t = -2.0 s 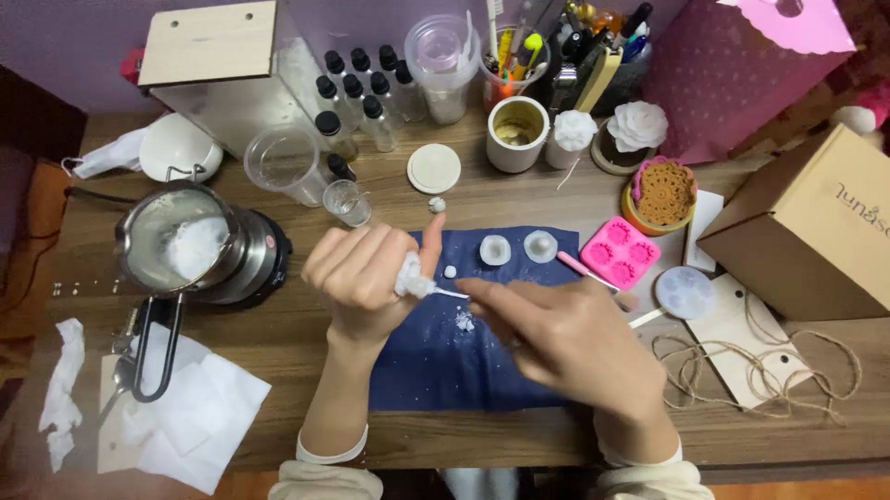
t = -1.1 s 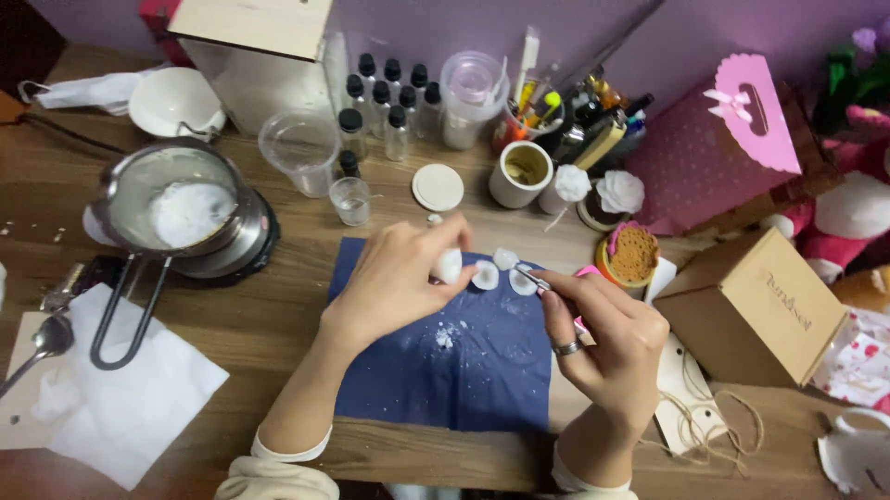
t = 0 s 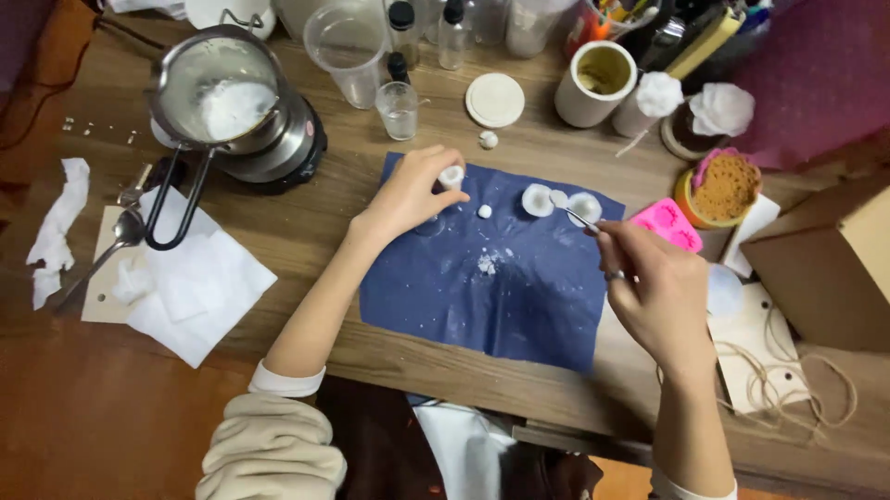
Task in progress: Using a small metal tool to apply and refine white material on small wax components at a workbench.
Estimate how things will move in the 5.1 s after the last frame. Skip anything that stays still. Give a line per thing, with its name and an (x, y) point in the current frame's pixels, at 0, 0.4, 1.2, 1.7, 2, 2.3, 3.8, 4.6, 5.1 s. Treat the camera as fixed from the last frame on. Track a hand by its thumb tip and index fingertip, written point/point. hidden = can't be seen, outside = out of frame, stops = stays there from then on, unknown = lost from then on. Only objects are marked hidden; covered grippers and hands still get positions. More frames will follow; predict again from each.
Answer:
small metal sculpting tool: (587, 224) (554, 224) (585, 228) (580, 221) (568, 215) (573, 210) (566, 193) (582, 188) (576, 200)
white cone-shaped wax piece: (451, 178) (448, 179) (530, 187) (515, 187) (509, 190) (519, 180) (485, 186) (492, 172) (492, 172)
left hand: (464, 200)/(462, 174) (445, 195)/(452, 174) (523, 204)/(544, 173) (513, 208)/(534, 163) (506, 210)/(522, 175) (520, 196)/(529, 175) (493, 204)/(501, 164) (481, 194)/(453, 196) (488, 217)/(506, 225)
right hand: (604, 241)/(595, 234) (561, 233)/(551, 229) (598, 236)/(588, 230) (588, 230)/(580, 224) (577, 222)/(568, 221) (584, 217)/(573, 214) (574, 196)/(566, 192) (594, 194)/(596, 194) (592, 209)/(593, 205)

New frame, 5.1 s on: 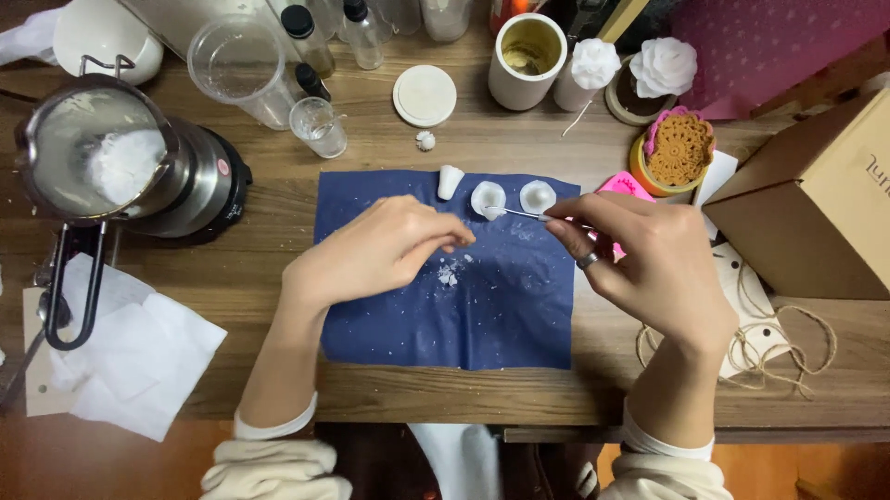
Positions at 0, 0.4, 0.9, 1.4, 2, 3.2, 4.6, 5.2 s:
small metal sculpting tool: (537, 217) (491, 243) (504, 235) (492, 245) (497, 255) (482, 260) hidden hidden
small white wax ball: (440, 219) (440, 219) (442, 221) (439, 229) (433, 225) (445, 230) (479, 262) (492, 266)
left hand: (447, 241)/(469, 246) (451, 264)/(435, 252) (444, 226)/(439, 216) (434, 233)/(451, 218) (430, 221)/(445, 216) (459, 240)/(456, 215) (480, 267)/(487, 248) (486, 283)/(495, 260)
right hand: (554, 225)/(555, 220) (498, 248)/(497, 247) (514, 241)/(509, 241) (504, 248)/(502, 249) (501, 258)/(511, 262) (487, 261)/(496, 264) (497, 268)/(493, 259) (497, 274)/(503, 259)

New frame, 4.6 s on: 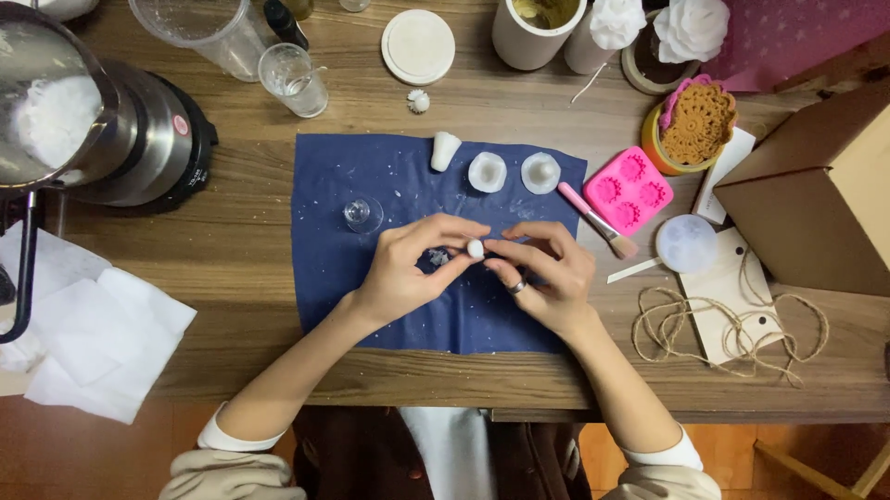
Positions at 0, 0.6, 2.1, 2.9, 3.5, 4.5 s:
small white wax ball: (476, 249) (490, 255) (482, 264) (488, 260) (487, 262) (489, 275)
left hand: (475, 251)/(485, 232) (482, 270)/(493, 246) (493, 272)/(497, 256) (488, 275)/(489, 230) (487, 270)/(489, 226) (486, 266)/(493, 266)
right hand: (494, 253)/(490, 242) (494, 259)/(501, 244) (499, 266)/(491, 269) (489, 264)/(494, 245) (492, 264)/(491, 247) (484, 277)/(486, 257)

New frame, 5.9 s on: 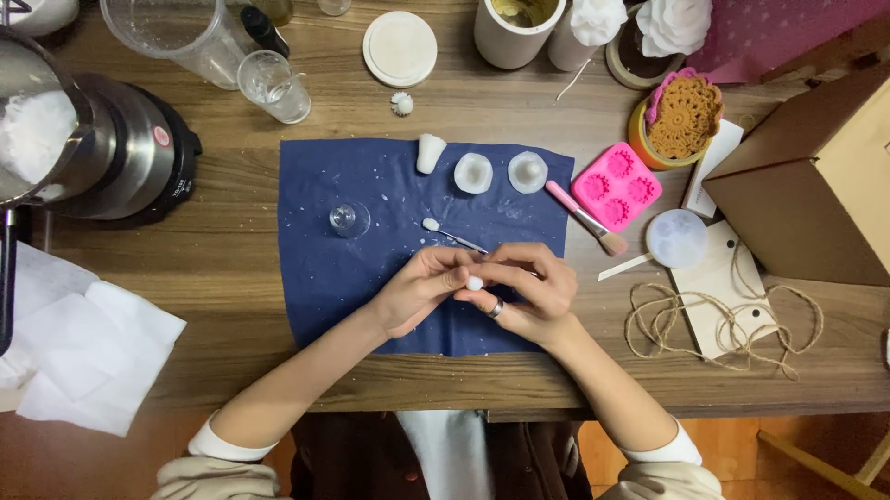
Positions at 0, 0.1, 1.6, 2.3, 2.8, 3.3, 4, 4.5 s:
left hand: (476, 267)/(479, 283) (475, 265)/(476, 280) (475, 263)/(488, 262) (474, 261)/(484, 273) (474, 254)/(487, 254) (473, 255)/(491, 263) (477, 267)/(493, 273) (479, 270)/(497, 262)
right hand: (466, 282)/(472, 267) (467, 281)/(471, 266) (475, 269)/(473, 259) (471, 276)/(473, 262) (478, 263)/(482, 254) (477, 267)/(483, 259) (469, 281)/(476, 266) (477, 280)/(475, 270)

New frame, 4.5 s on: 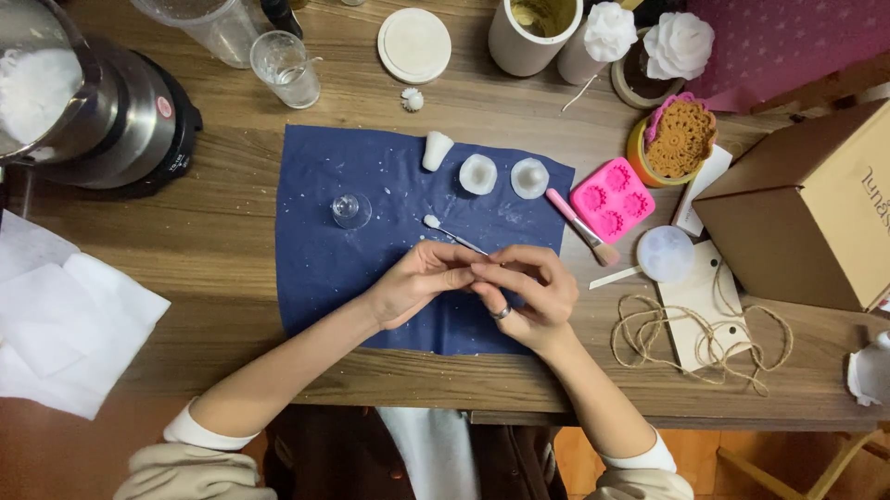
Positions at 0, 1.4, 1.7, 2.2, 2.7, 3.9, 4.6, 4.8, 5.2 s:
small white wax ball: hidden (475, 263) (476, 271) (475, 268) (481, 269) (477, 271) (500, 250) (473, 264) (460, 278)
left hand: (478, 269)/(495, 263) (470, 258)/(488, 257) (480, 269)/(492, 265) (478, 261)/(486, 267) (477, 259)/(484, 270) (475, 260)/(487, 268) (446, 226)/(464, 227) (466, 259)/(480, 252) (465, 293)/(466, 266)
right hand: (479, 278)/(477, 268) (495, 265)/(495, 243) (485, 267)/(478, 246) (491, 261)/(480, 253) (471, 271)/(477, 248) (471, 270)/(478, 251) (495, 255)/(501, 237) (476, 265)/(476, 254) (473, 288)/(469, 270)

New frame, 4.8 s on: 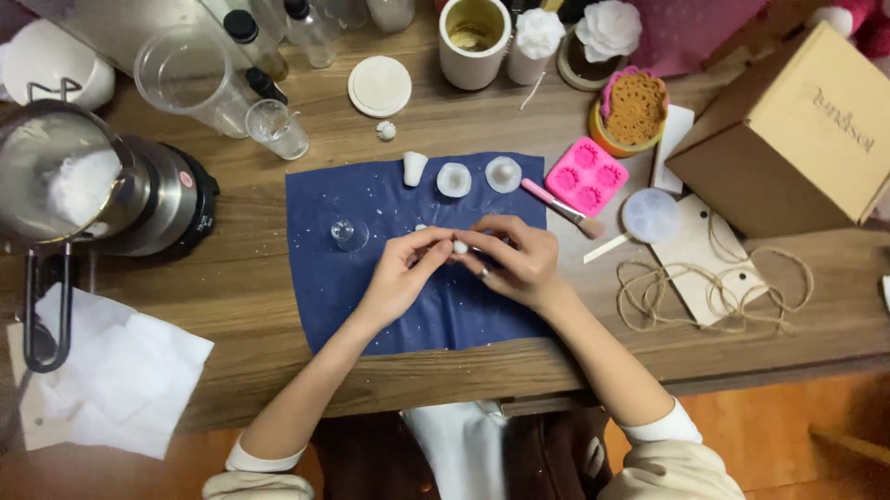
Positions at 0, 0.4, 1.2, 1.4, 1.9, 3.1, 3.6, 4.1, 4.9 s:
small white wax ball: (460, 247) (451, 261) (451, 275) (451, 278) (469, 217) (473, 212) stops
left hand: (455, 244)/(468, 238) (460, 276)/(457, 252) (464, 288)/(469, 276) (455, 292)/(458, 271) (430, 292)/(439, 282) (425, 226)/(433, 214) stops
right hand: (462, 246)/(459, 235) (462, 266)/(456, 251) (458, 284)/(456, 275) (450, 283)/(451, 270) (464, 224)/(466, 209) (474, 221)/(469, 209) (477, 218)/(473, 203) stops

